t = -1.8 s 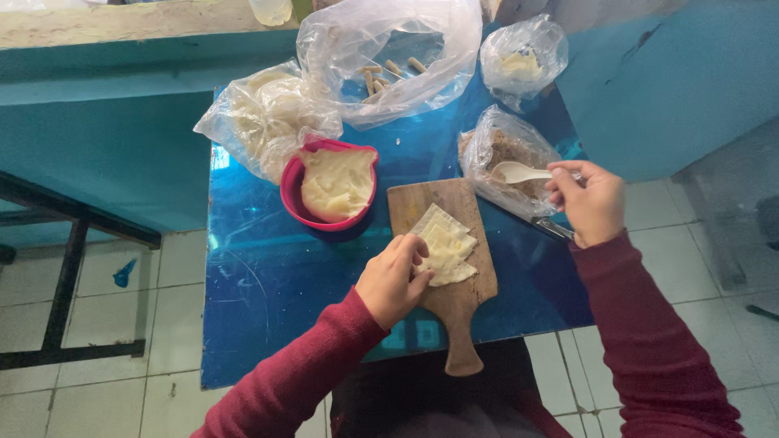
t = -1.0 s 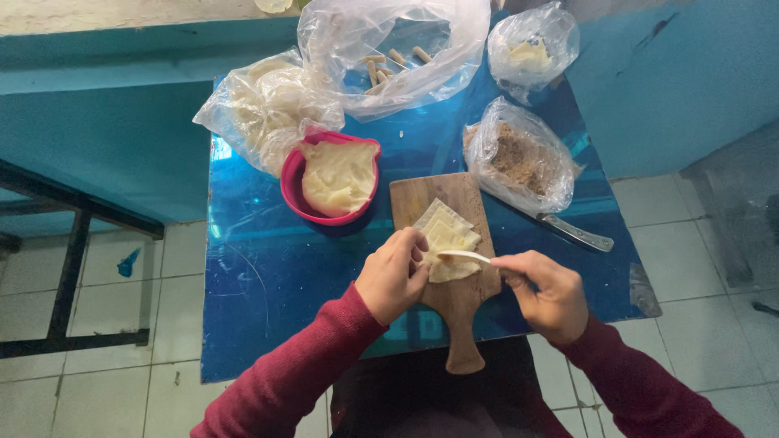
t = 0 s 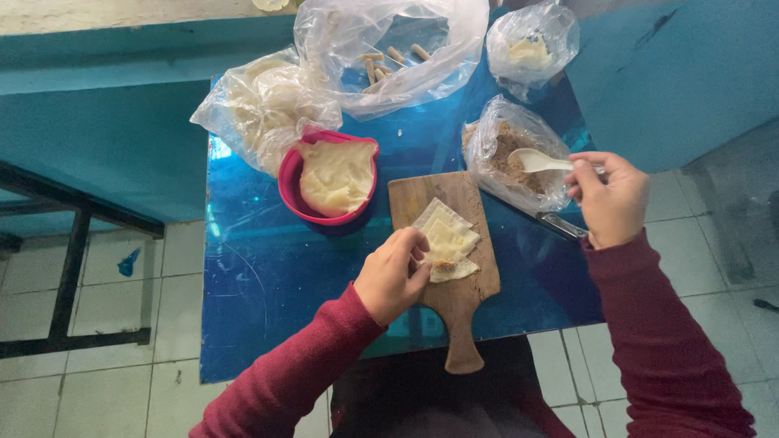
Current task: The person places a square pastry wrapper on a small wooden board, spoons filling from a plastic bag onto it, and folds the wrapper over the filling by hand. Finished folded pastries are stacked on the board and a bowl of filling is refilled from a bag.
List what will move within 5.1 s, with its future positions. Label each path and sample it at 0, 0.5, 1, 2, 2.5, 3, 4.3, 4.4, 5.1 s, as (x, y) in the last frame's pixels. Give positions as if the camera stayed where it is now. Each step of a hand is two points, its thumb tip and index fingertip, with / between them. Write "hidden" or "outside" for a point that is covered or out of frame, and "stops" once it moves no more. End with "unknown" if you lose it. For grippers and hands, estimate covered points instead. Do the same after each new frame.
white plastic spoon: (547, 163) (476, 245) (466, 251) (531, 191) (530, 178) stops
left hand: (429, 266)/(422, 250) (425, 265)/(421, 249) (423, 266)/(420, 248) (437, 258)/(425, 241) (438, 268)/(434, 250) (436, 266)/(437, 250) (437, 280)/(437, 270) (439, 278)/(436, 270) (423, 276)/(432, 264)
right hand: (578, 162)/(571, 159) (515, 245)/(504, 239) (503, 259)/(495, 252) (573, 205)/(566, 197) (500, 241)/(513, 231) (467, 270)/(474, 265) (456, 270)/(456, 263) (454, 274)/(455, 265) (456, 271)/(444, 260)

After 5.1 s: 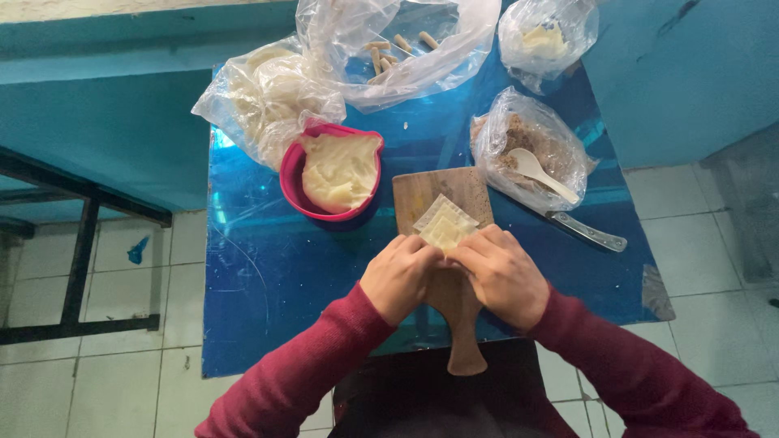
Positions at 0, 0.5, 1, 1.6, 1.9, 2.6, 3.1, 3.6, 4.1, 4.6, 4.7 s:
white plastic spoon: (542, 174) (542, 174) (542, 174) (542, 174) (542, 174) (542, 174) (542, 174) (542, 174) (537, 159) (534, 162) (542, 156)
pastry wrapper: (448, 240) (446, 236) (446, 237) (443, 234) (442, 229) (438, 229) (457, 159) (415, 26) stops
left hand: (428, 272)/(438, 260) (433, 256)/(430, 252) (438, 262)/(437, 254) (433, 262)/(434, 254) (429, 258)/(435, 246) (432, 245)/(426, 235) (439, 247)/(434, 237) (439, 244)/(432, 240) (435, 244)/(420, 235) (434, 248)/(418, 239) (435, 247)/(419, 242)
right hand: (462, 268)/(449, 257) (453, 255)/(454, 248) (459, 262)/(456, 256) (455, 255)/(450, 248) (455, 250)/(449, 240) (454, 239)/(444, 224) (454, 161)/(447, 163) (505, 115)/(510, 107) (558, 176)/(563, 169) (561, 157)/(560, 159) (570, 154)/(567, 156)

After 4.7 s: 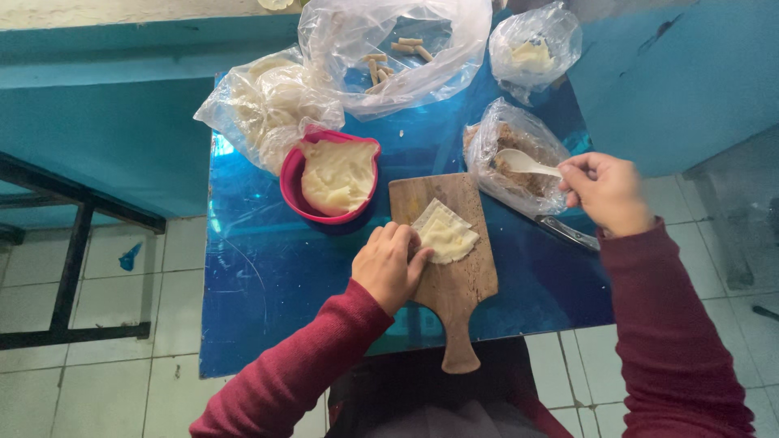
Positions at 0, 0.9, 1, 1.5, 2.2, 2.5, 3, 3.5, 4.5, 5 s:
white plastic spoon: (531, 164) (460, 240) (460, 244) (482, 225) (537, 192) stops
left hand: (428, 251)/(413, 246) (423, 244)/(413, 234) (423, 244)/(412, 233) (427, 246)/(417, 235) (433, 255)/(432, 237) (436, 256)/(434, 237) (431, 264)/(438, 252) (441, 253)/(436, 246) (429, 246)/(431, 240) (424, 249)/(427, 239)
right hand: (557, 162)/(555, 165) (510, 262)/(494, 246) (516, 264)/(491, 250) (530, 251)/(518, 239) (459, 254)/(468, 247) (453, 253)/(459, 239) (459, 264)/(452, 247) (453, 259)/(455, 249) (451, 243)/(449, 238) (453, 240)/(447, 234)

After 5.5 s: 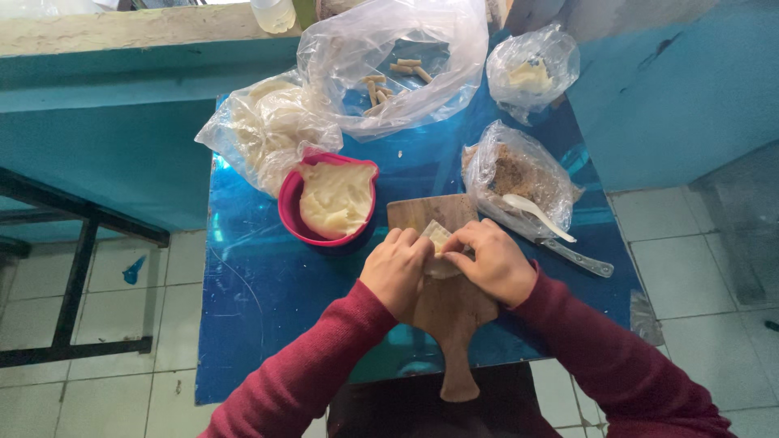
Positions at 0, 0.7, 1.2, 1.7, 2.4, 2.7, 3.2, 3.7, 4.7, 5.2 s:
white plastic spoon: (537, 214) (537, 214) (537, 214) (537, 214) (537, 214) (537, 214) (531, 192) (517, 193) (538, 183) (462, 244)
pastry wrapper: (438, 246) (437, 242) (429, 240) (433, 217) (396, 67) stops
left hand: (418, 267)/(425, 256) (418, 266)/(424, 250) (425, 252)/(419, 243) (431, 258)/(419, 247) (434, 257)/(420, 250) (436, 259)/(418, 250) (427, 261)/(414, 255) (424, 257)/(413, 254) stops
right hand: (451, 257)/(449, 251) (448, 249)/(442, 244) (444, 247)/(436, 231) (439, 216)/(436, 213) (413, 28)/(409, 18) (514, 162)/(522, 159) (540, 195)/(542, 189) (522, 186)/(524, 184) (545, 180)/(549, 179) (479, 250)/(477, 242)

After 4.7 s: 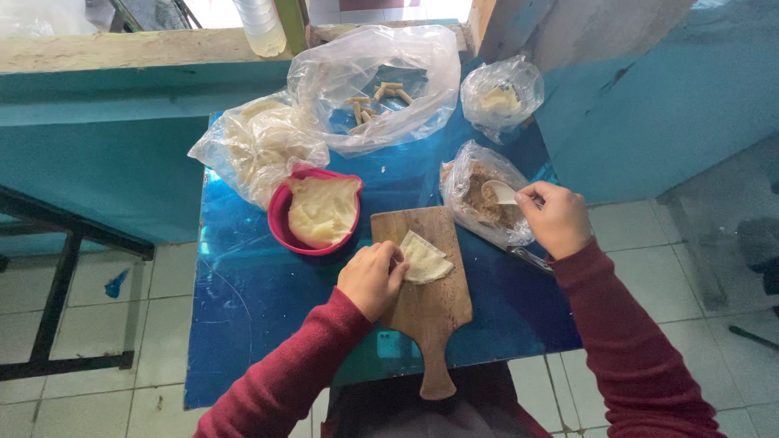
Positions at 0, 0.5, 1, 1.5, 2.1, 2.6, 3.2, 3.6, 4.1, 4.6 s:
white plastic spoon: (510, 196) (440, 253) (435, 263) (490, 208) stops
left hand: (405, 267)/(395, 262) (403, 269)/(397, 257) (405, 271)/(400, 257) (417, 272)/(412, 257) (417, 277)/(415, 260) (419, 276)/(417, 261) (417, 277)/(418, 264) (413, 288)/(422, 275) (419, 279)/(418, 273) (419, 265)/(410, 259)
right hand: (518, 193)/(522, 192) (457, 259)/(456, 251) (471, 285)/(451, 263) (513, 221)/(530, 201) (442, 274)/(450, 263) (438, 280)/(434, 250) (441, 282)/(435, 270) (444, 288)/(436, 267) (438, 276)/(440, 268) (433, 263)/(438, 254)

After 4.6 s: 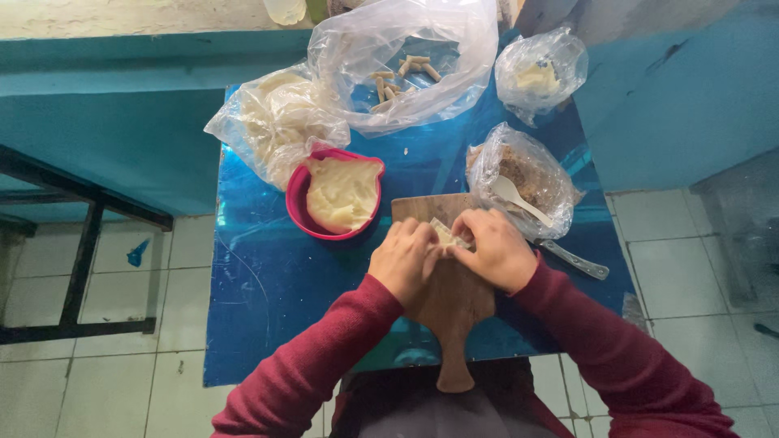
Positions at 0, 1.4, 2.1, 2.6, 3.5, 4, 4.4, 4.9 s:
pastry wrapper: (447, 240) (438, 235) (437, 233) (433, 230) (447, 187) (405, 143) (367, 104) (367, 104)
left hand: (438, 252)/(429, 245) (423, 256)/(428, 247) (422, 251)/(427, 244) (428, 244)/(421, 237) (434, 242)/(428, 236) (446, 265)/(445, 257) (436, 257)/(438, 249) (429, 243)/(419, 244)
right hand: (452, 250)/(458, 241) (453, 247)/(448, 243) (457, 241)/(444, 233) (452, 238)/(443, 228) (448, 188)/(444, 190) (493, 156)/(502, 152) (538, 218)/(547, 210) (537, 189)/(540, 187)

